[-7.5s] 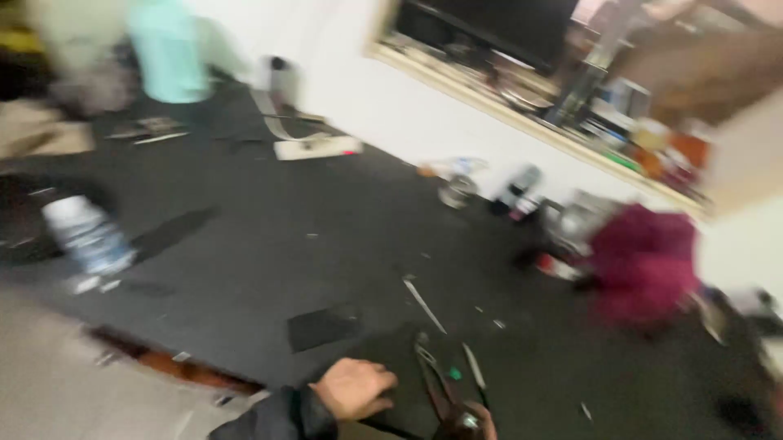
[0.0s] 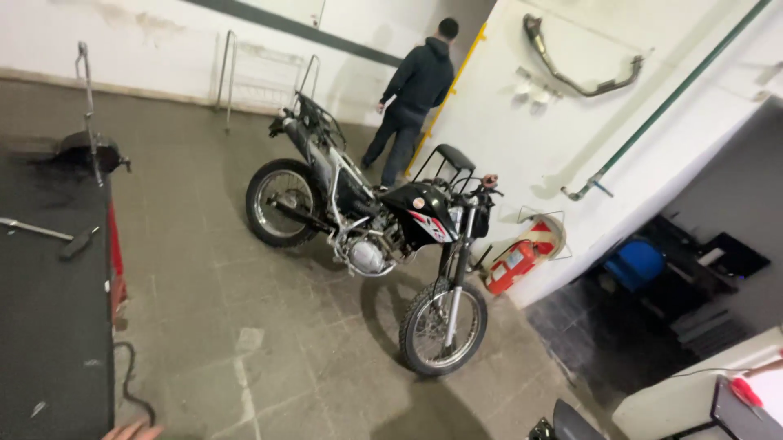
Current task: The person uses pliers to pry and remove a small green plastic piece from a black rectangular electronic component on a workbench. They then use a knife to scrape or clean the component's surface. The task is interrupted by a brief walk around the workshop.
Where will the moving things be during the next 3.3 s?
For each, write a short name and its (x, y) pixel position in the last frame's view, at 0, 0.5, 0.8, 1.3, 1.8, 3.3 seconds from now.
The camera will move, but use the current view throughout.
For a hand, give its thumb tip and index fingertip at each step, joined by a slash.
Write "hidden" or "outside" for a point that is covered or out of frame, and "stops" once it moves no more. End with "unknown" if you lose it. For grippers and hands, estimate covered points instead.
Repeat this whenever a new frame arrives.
black rectangular electronic component: hidden hidden outside (322, 418) (325, 435) outside
left hand: (170, 436)/(174, 421) (205, 438)/(212, 435) outside (342, 439)/(336, 388) outside/(326, 390) outside/(330, 429)

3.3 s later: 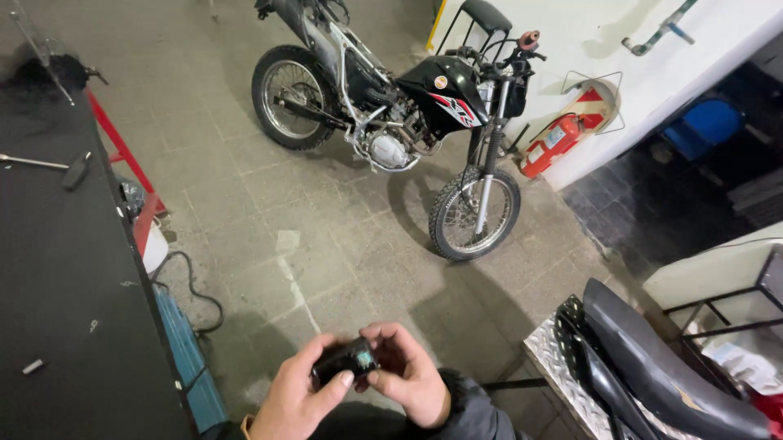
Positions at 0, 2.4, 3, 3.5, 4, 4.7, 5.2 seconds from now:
black rectangular electronic component: (346, 362) outside (77, 8) (120, 109) (109, 222) outside outside
small metal-handled hammer: (49, 165) (49, 165) (49, 165) (49, 165) outside outside outside
left hand: (348, 379)/(344, 339) outside (79, 0)/(55, 7) (118, 99)/(99, 112) (107, 211)/(91, 234) outside outside

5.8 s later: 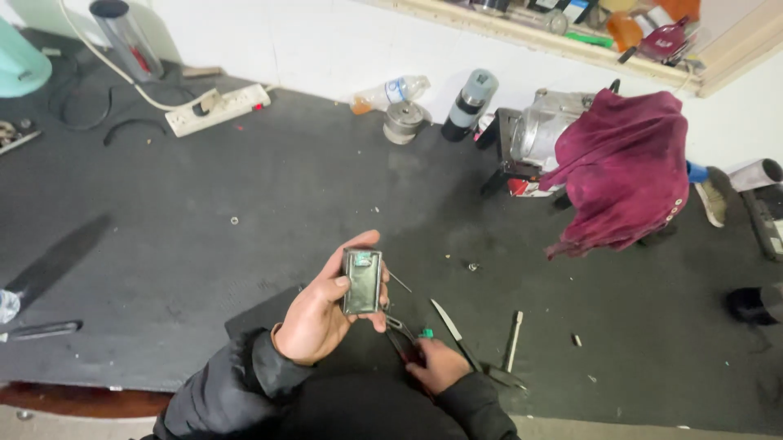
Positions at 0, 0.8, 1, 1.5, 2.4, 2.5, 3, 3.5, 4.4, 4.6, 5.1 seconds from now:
black rectangular electronic component: (362, 281) (345, 275) (345, 279) (356, 286) (371, 323) (371, 327) (377, 330) (375, 331) (376, 324) (372, 321) (373, 316)
red-handled pliers: (405, 339) (409, 339) (409, 346) (423, 380) stops
black-handled knife: (456, 336) (456, 336) (456, 336) (449, 340) (389, 330) (392, 333) (405, 329) (411, 322) (409, 325) (412, 317) (411, 316)
left hand: (344, 281)/(375, 237) (302, 261)/(359, 230) (303, 266)/(360, 234) (342, 272)/(374, 256) (380, 340)/(371, 309) (378, 341)/(371, 311) (381, 344)/(373, 317) (379, 344)/(373, 314) (379, 338)/(372, 309) stops
right hand: (413, 365)/(420, 345) (414, 371)/(419, 357) (416, 377)/(419, 361) (454, 361)/(469, 347) (399, 382)/(400, 348) (397, 383)/(397, 349) (395, 392)/(398, 352) (395, 385)/(398, 345) (393, 392)/(392, 348) (392, 383)/(395, 340) (392, 383)/(392, 342)

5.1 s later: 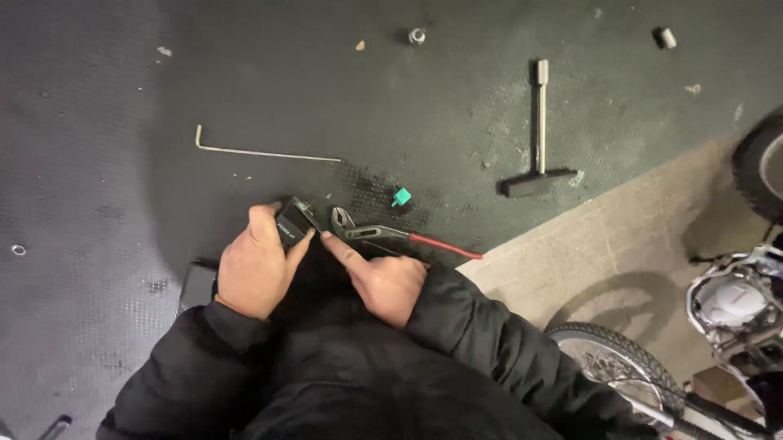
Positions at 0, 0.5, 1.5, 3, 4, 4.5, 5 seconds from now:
black rectangular electronic component: (294, 222) (298, 222) (302, 220) (298, 217) (303, 217) (303, 214) (307, 207)
black-handled knife: (319, 229) (327, 228) (322, 211) (330, 223) (330, 224) (334, 225) (333, 216)
left hand: (313, 236)/(278, 212) (315, 233)/(279, 209) (317, 233)/(284, 206) (312, 229)/(280, 203) (317, 223)/(285, 197) (319, 222)/(287, 196) (322, 220)/(289, 194)
right hand: (358, 277)/(333, 239) (358, 269)/(334, 232) (350, 252)/(332, 213) (361, 261)/(338, 224) (358, 256)/(338, 224) (353, 254)/(341, 223) (359, 252)/(343, 217)

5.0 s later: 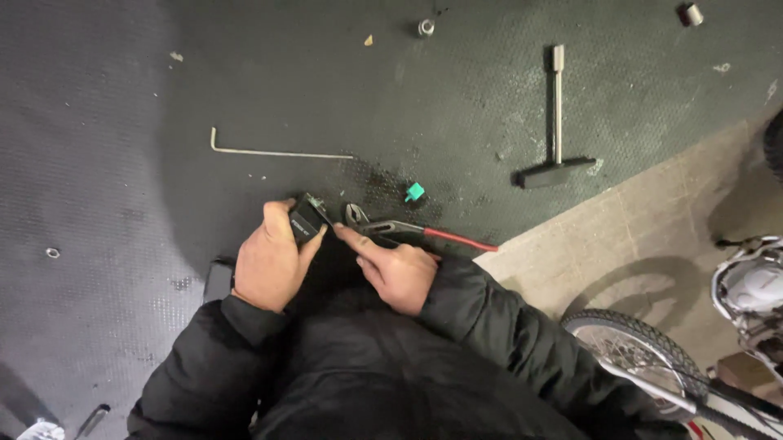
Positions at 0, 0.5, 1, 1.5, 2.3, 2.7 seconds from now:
black rectangular electronic component: (307, 218) (307, 224) (304, 218) (307, 208) (311, 234) (330, 236)
black-handled knife: (332, 224) (334, 230) (335, 217) (331, 211) (356, 247) (350, 233)
left hand: (322, 229)/(289, 206) (322, 231)/(289, 209) (318, 228)/(285, 209) (279, 205)/(291, 200) (268, 208)/(327, 188) (289, 200)/(339, 198)
right hand: (359, 257)/(341, 224) (363, 260)/(338, 228) (378, 238)/(337, 215) (367, 242)/(337, 213) (372, 264)/(364, 259) (356, 239)/(358, 241)

